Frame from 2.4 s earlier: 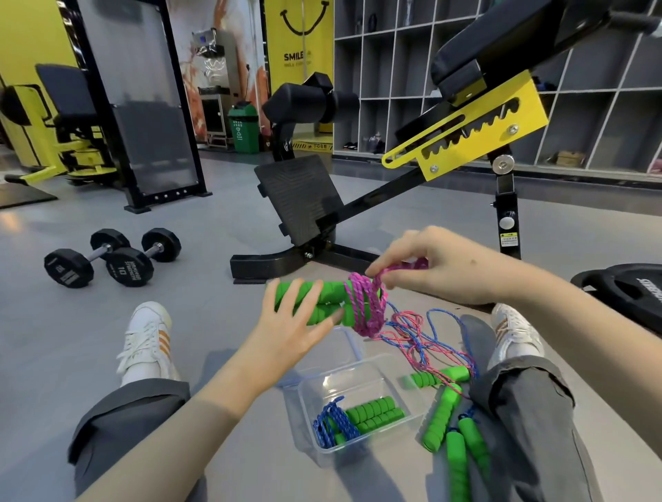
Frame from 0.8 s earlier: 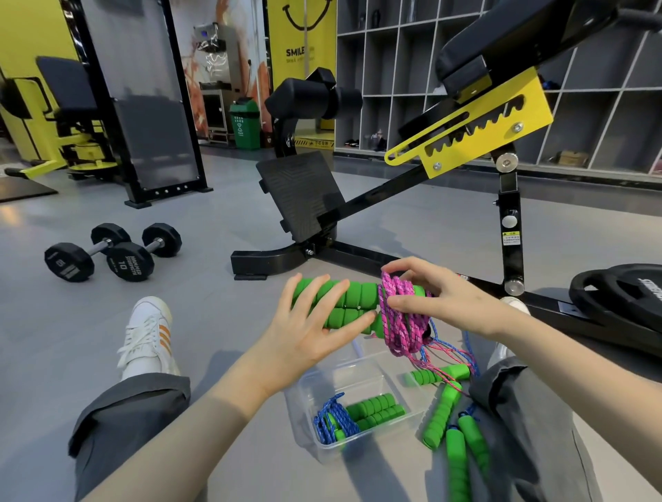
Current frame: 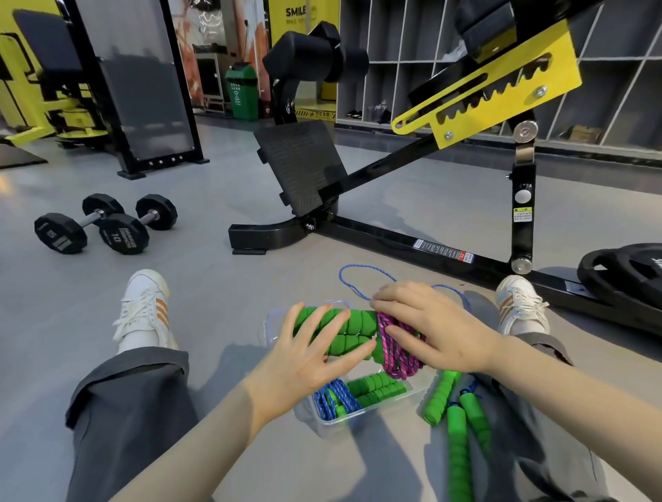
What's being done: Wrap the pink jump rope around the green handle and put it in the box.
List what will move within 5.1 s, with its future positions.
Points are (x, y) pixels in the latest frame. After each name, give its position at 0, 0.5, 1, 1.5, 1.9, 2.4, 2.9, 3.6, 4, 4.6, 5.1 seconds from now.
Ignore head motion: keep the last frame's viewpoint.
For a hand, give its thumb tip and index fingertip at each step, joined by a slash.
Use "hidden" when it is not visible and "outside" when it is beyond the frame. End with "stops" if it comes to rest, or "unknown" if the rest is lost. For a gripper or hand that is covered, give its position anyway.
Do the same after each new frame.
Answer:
pink jump rope with green handles: (357, 336) (361, 353) (357, 366) (352, 365) (352, 365) (350, 368) (349, 370) (349, 369) (348, 371) (352, 367) (343, 371)
left hand: (334, 333)/(368, 325) (331, 354)/(368, 339) (314, 403)/(359, 354) (324, 406)/(350, 371) (327, 402)/(349, 372) (341, 383)/(364, 366) (343, 388)/(372, 371) (355, 383)/(347, 364) (356, 387)/(350, 382) (386, 389)/(348, 364) (374, 415)/(338, 367)
right hand: (385, 323)/(371, 305) (386, 337)/(373, 330) (373, 340)/(364, 339) (361, 356)/(361, 348) (379, 379)/(361, 355) (376, 375)/(361, 359) (377, 373)/(359, 354) (389, 375)/(367, 356) (391, 394)/(375, 365) (369, 380)/(370, 347) (361, 390)/(362, 357)

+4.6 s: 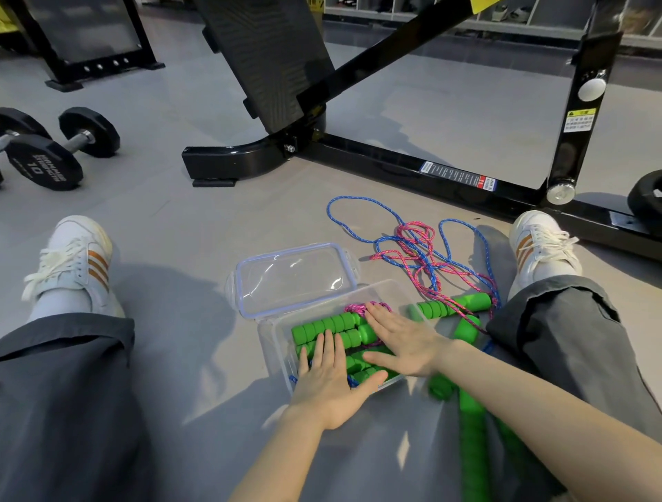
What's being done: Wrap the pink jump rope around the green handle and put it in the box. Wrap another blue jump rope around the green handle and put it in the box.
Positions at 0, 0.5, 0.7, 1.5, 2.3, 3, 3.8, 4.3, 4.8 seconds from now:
pink jump rope with green handles: (341, 329) (331, 336) (329, 342) (335, 351) stops
blue jump rope with green handles: (484, 433) (484, 433) (484, 433) (489, 440) (398, 458) (396, 461) (398, 460) (398, 463) (399, 432)
left hand: (385, 370)/(336, 329) (369, 401)/(324, 334) (380, 398)/(334, 354) outside/(486, 450) outside/(374, 469) outside/(406, 445) outside/(407, 444) (322, 496)/(415, 452) (320, 472)/(414, 423)
right hand: (363, 354)/(364, 306) (352, 372)/(354, 320) (373, 391)/(364, 331) (497, 468)/(487, 484) (444, 488)/(426, 478) outside/(410, 439) outside/(409, 436) (438, 496)/(406, 432) (448, 472)/(417, 398)

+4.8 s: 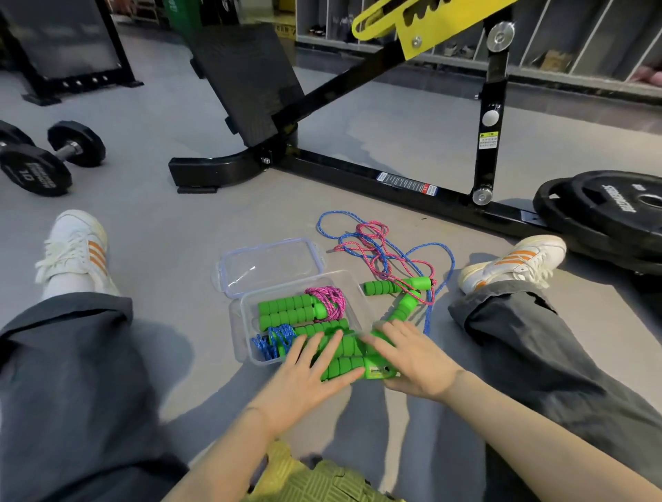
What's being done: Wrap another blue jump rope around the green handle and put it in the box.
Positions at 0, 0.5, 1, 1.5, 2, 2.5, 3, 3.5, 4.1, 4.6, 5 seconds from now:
blue jump rope with green handles: (350, 355) (309, 300) (299, 305) (302, 307) (221, 259) (177, 216) (120, 201) (116, 145) (121, 136) (127, 105) (72, 98)
left hand: (294, 398)/(359, 346) (250, 339)/(317, 300) (243, 346)/(318, 302) (247, 329)/(321, 301) (179, 284)/(230, 256) (135, 247)/(188, 212) (69, 248)/(132, 198) (68, 212)/(131, 143) (29, 203)/(103, 128) (68, 186)/(103, 102) (46, 176)/(58, 102)
right hand: (386, 385)/(363, 333) (350, 326)/(328, 270) (342, 331)/(316, 273) (341, 325)/(312, 265) (351, 262)/(350, 269) (343, 76)/(338, 75) outside/(396, 31) outside (365, 156)/(329, 142) (250, 233)/(267, 247) (353, 113)/(345, 137)

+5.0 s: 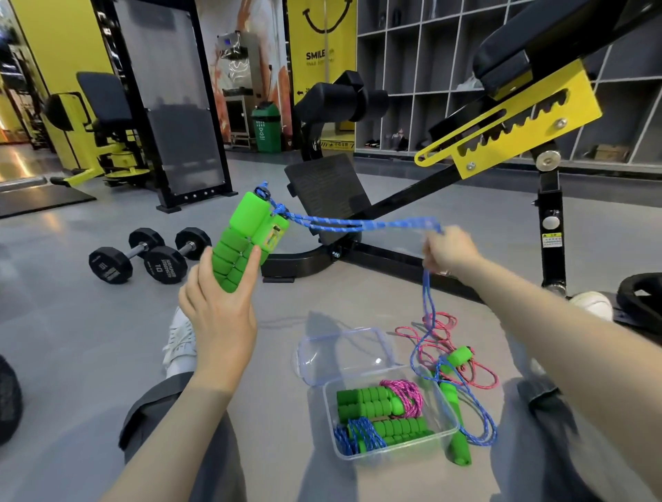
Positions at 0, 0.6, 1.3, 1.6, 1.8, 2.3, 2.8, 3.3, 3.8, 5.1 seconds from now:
blue jump rope with green handles: (248, 238) (274, 181) (247, 130) (253, 172) (262, 196) (273, 201) (314, 292) (364, 304) (376, 291) (340, 319)
left hand: (224, 288)/(247, 245) (235, 242)/(269, 186) (194, 206)/(233, 135) (194, 233)/(239, 174) (196, 254)/(252, 199) (218, 258)/(266, 204) (285, 302)/(331, 288) (313, 304)/(342, 279) (320, 294)/(349, 267) (300, 318)/(325, 293)
right hand: (431, 234)/(425, 253) outside outside/(437, 1) (359, 278)/(367, 294) (363, 288)/(340, 280) (351, 229)/(326, 252) (321, 263)/(337, 276) (354, 229)/(383, 263) (406, 287)/(404, 284) (424, 259)/(412, 275)

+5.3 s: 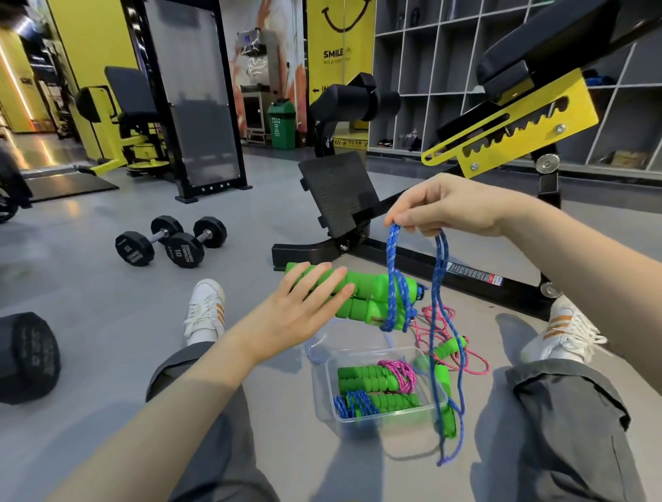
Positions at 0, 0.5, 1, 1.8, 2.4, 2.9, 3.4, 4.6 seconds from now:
blue jump rope with green handles: (360, 296) (368, 264) (341, 276) (377, 297) (345, 254) (341, 260) (366, 282) (398, 273)
left hand: (322, 290)/(346, 276) (325, 266)/(348, 248) (305, 281)/(327, 261) (335, 289)/(359, 274) (302, 263)/(322, 241) (308, 268)/(326, 247) (331, 280)/(353, 263) (354, 271)/(378, 254)
right hand: (396, 221)/(383, 228) (386, 290)/(373, 312) (384, 319)/(383, 329) (374, 235)/(393, 252) (380, 304)/(389, 340) (379, 307)/(403, 308) (384, 242)/(421, 253) (412, 264)/(393, 274)

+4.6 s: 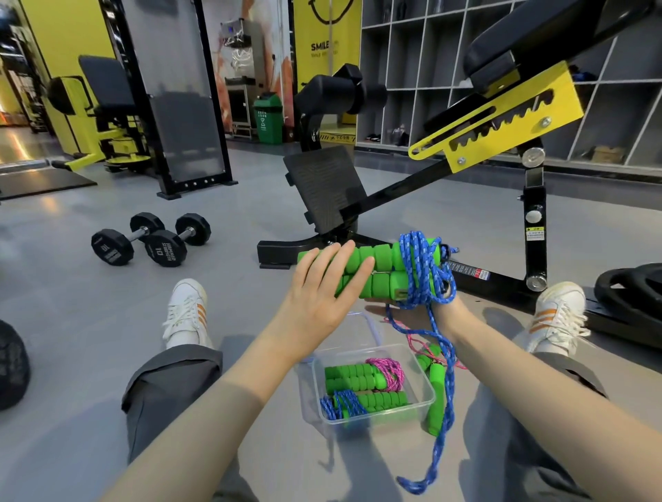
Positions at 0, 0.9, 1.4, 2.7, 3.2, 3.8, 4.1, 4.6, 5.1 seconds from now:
blue jump rope with green handles: (383, 271) (361, 268) (332, 269) (391, 278) (392, 299) (395, 290) (384, 289) (387, 271) (369, 272)
left hand: (337, 270)/(362, 251) (315, 266)/(341, 247) (288, 280)/(313, 254) (341, 274)/(365, 257) (338, 286)/(371, 273) (345, 284)/(374, 270) (336, 283)/(362, 268) (336, 271)/(357, 249) (320, 278)/(344, 254)
right hand: (397, 261)/(377, 272) (370, 330)/(357, 325) (391, 303)/(400, 317) (421, 226)/(419, 243) (433, 277)/(426, 278) (418, 241)/(416, 241) (418, 252)/(413, 257) (422, 246)/(396, 258) (408, 311)/(399, 311)

